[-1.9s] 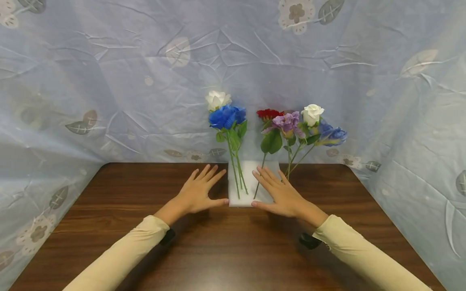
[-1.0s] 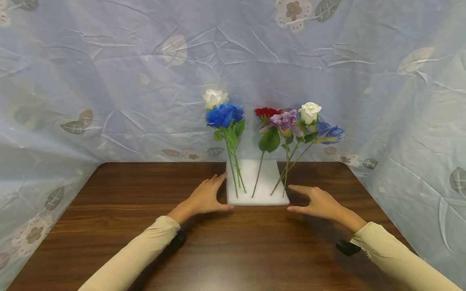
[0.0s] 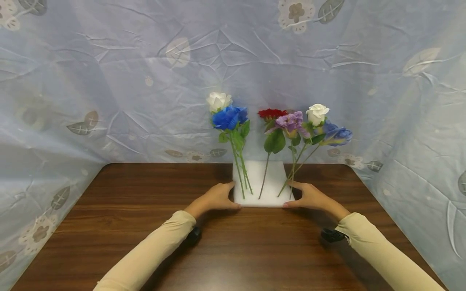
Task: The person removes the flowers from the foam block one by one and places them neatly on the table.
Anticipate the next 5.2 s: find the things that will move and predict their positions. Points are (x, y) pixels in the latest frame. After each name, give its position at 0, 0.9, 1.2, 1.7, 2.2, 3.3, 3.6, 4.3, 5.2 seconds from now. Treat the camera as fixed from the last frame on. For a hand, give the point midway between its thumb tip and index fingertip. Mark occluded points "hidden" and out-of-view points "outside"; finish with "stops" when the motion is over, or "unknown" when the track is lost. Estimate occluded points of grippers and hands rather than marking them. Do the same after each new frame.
white foam block: (262, 184) (276, 185) (279, 185) stops
blue rose with long stem: (237, 146) (237, 146) (237, 146) (237, 146) (237, 146) (237, 146) (253, 153) (257, 150) (263, 148)
left hand: (238, 193) (252, 194) (256, 194) (257, 194) (256, 190) (263, 182) (264, 184) (266, 182) (270, 179)
right hand: (284, 192) (299, 194) (302, 194) stops

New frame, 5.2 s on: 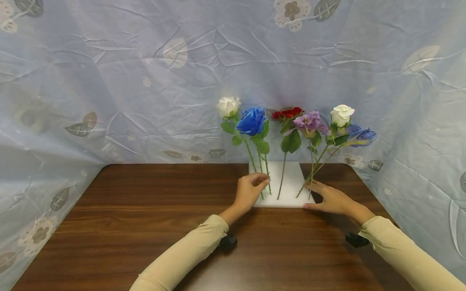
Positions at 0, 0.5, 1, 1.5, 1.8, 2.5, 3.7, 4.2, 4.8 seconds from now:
blue rose with long stem: (261, 148) (262, 148) (260, 145) (257, 138) (246, 137) (231, 131) (165, 147) (143, 160) (134, 182)
left hand: (269, 179) (269, 178) (268, 176) (263, 172) (257, 170) (230, 165) (162, 179) (138, 190) (126, 207)

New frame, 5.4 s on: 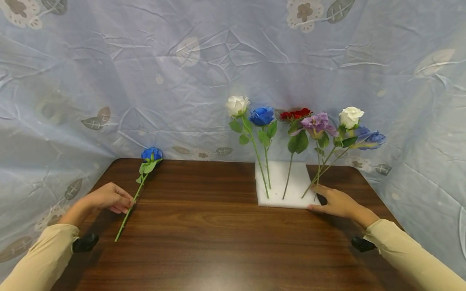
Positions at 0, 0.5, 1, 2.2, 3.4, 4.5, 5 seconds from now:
left hand: (132, 204) (134, 206) (136, 208) (183, 174) (260, 181) (266, 185) (267, 184)

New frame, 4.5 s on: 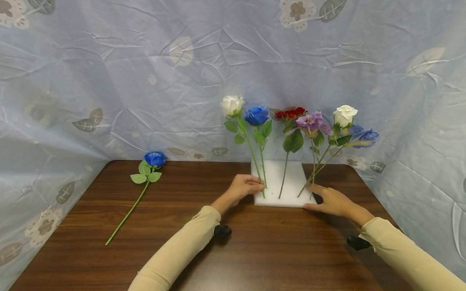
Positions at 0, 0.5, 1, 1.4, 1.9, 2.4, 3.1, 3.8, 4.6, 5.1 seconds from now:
white rose with long stem: (249, 141) (250, 140) (252, 139) (253, 138) (254, 136) (251, 126) (248, 120) (215, 123) (190, 140) (172, 155)
left hand: (262, 185) (263, 183) (264, 182) (264, 182) (264, 182) (263, 175) (249, 171) (212, 174) (174, 186) (154, 199)

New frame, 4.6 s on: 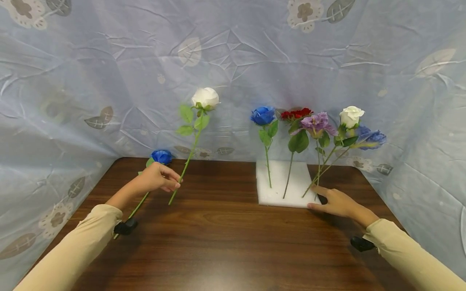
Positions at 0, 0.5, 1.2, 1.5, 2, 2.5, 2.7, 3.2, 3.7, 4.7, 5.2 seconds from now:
white rose with long stem: (197, 139) (179, 153) (166, 171) (165, 177) (161, 185) (161, 189) (163, 190) (165, 191) (165, 191) (168, 187) (168, 187)
left hand: (180, 183) (161, 195) (150, 208) (148, 212) (145, 216) (144, 216) (146, 216) (147, 217) (147, 217) (149, 211) (167, 188)

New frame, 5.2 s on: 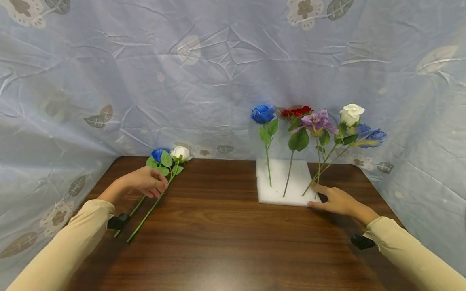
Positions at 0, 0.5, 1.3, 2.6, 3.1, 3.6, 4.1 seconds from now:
left hand: (167, 187) (213, 166) (259, 170) (269, 180) stops

